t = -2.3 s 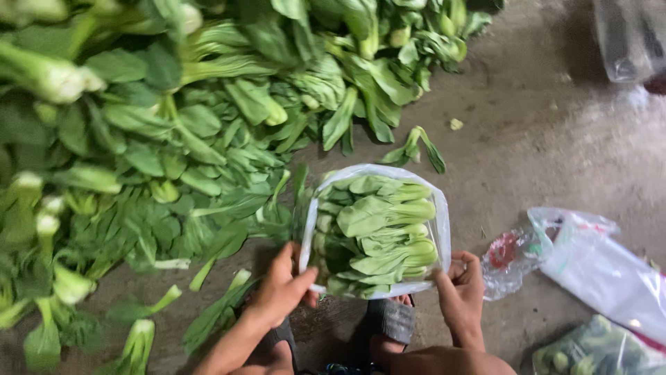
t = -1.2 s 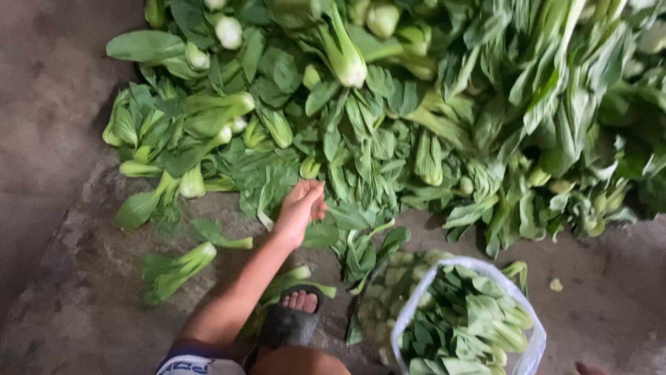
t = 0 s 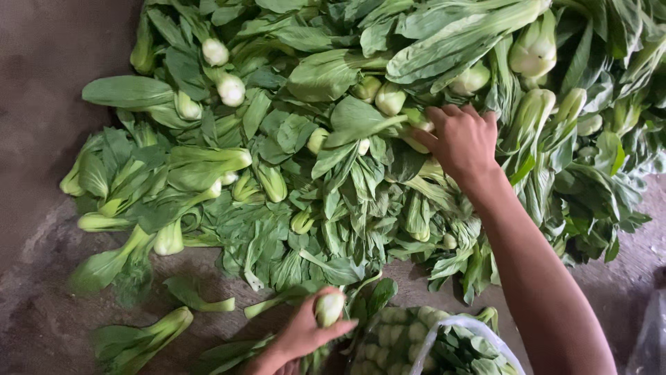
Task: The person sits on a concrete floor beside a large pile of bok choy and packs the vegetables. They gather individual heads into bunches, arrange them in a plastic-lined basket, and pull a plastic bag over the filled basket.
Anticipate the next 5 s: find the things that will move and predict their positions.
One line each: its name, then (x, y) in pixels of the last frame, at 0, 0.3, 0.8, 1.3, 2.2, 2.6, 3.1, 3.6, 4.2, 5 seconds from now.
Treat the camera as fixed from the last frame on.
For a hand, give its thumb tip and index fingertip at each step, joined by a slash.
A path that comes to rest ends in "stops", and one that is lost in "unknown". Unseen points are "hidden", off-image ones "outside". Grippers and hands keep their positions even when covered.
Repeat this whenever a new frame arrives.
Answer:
bok choy head with a white base: (329, 308) (340, 291) (343, 294) (334, 320) (283, 324) (316, 328) (303, 325) (310, 330) (313, 331) (320, 336)
small bok choy head: (418, 133) (418, 133) (418, 133) (410, 169) (294, 290) (330, 296) (317, 298) (324, 299) (316, 298) (327, 303)
large pale green bok choy head: (380, 123) (386, 121) (392, 137) (377, 153) (398, 256) (351, 325) (334, 320) (346, 324) (351, 318) (369, 335)
plump bok choy head: hidden hidden hidden hidden hidden hidden (435, 169) (418, 208) (360, 277) (364, 298)
left hand: (350, 327)/(343, 303) (367, 308)/(357, 290) (369, 309)/(359, 268) (347, 327)/(336, 264) (322, 336)/(302, 281) (347, 356)/(349, 303) (325, 350)/(325, 306) (336, 356)/(334, 293) (353, 353)/(325, 274) (340, 364)/(317, 280)
right hand: (410, 137)/(431, 119) (408, 131)/(420, 107) (391, 210)/(409, 171) (383, 221)/(397, 199) (401, 294)/(412, 254) (395, 261)/(393, 261) (415, 197)/(424, 156) (415, 233)/(424, 187) (365, 318)/(374, 253) (355, 367)/(381, 271)

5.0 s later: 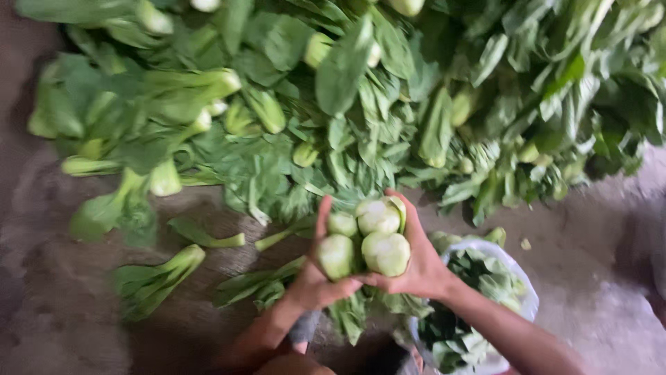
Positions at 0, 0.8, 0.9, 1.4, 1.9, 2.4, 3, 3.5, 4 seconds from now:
clear plastic bag packed with bok choy: (468, 307) (468, 307) (468, 307) (468, 307) (468, 307) (468, 307) (468, 307) (495, 351) (491, 355)
bok choy head with a white base: (335, 256) (401, 340) (399, 343) (408, 367) (420, 354) outside outside (490, 336) (489, 336)
small bok choy head: (341, 224) (422, 321) (423, 326) (438, 356) (448, 341) outside (646, 370) (505, 315) (505, 320)
large pale green bok choy head: (385, 253) outside (439, 371) outside outside outside stops
plump bok choy head: (379, 218) (457, 341) (444, 336) (414, 349) (435, 345) (443, 351) (454, 358) stops
left hand: (357, 280)/(327, 203) (401, 373)/(413, 313) outside/(410, 318) outside/(408, 334) (400, 360)/(400, 299) (467, 356)/(469, 278) (482, 283)/(475, 253) (440, 255)/(433, 261) (446, 268)/(433, 264)
right hand: (371, 282)/(395, 190) outside/(476, 320) outside/(461, 320) outside/(425, 326) outside/(451, 321) outside/(494, 307) outside/(588, 333) (454, 338)/(462, 284) (447, 317)/(450, 282)

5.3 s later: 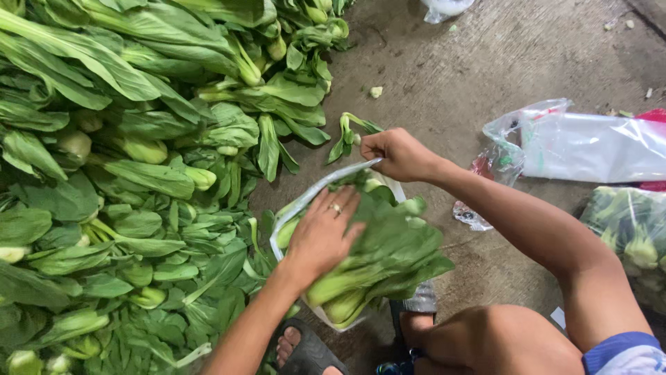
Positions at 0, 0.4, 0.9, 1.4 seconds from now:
clear plastic bag packed with bok choy: (343, 245) (342, 245) (349, 238) (358, 222)
left hand: (358, 227)/(355, 196) (375, 237)/(361, 192) (409, 271)/(412, 237) (409, 256)/(423, 209)
right hand: (370, 164)/(378, 160) (403, 171)/(393, 165) (417, 226)/(413, 224) (437, 200)/(447, 190)

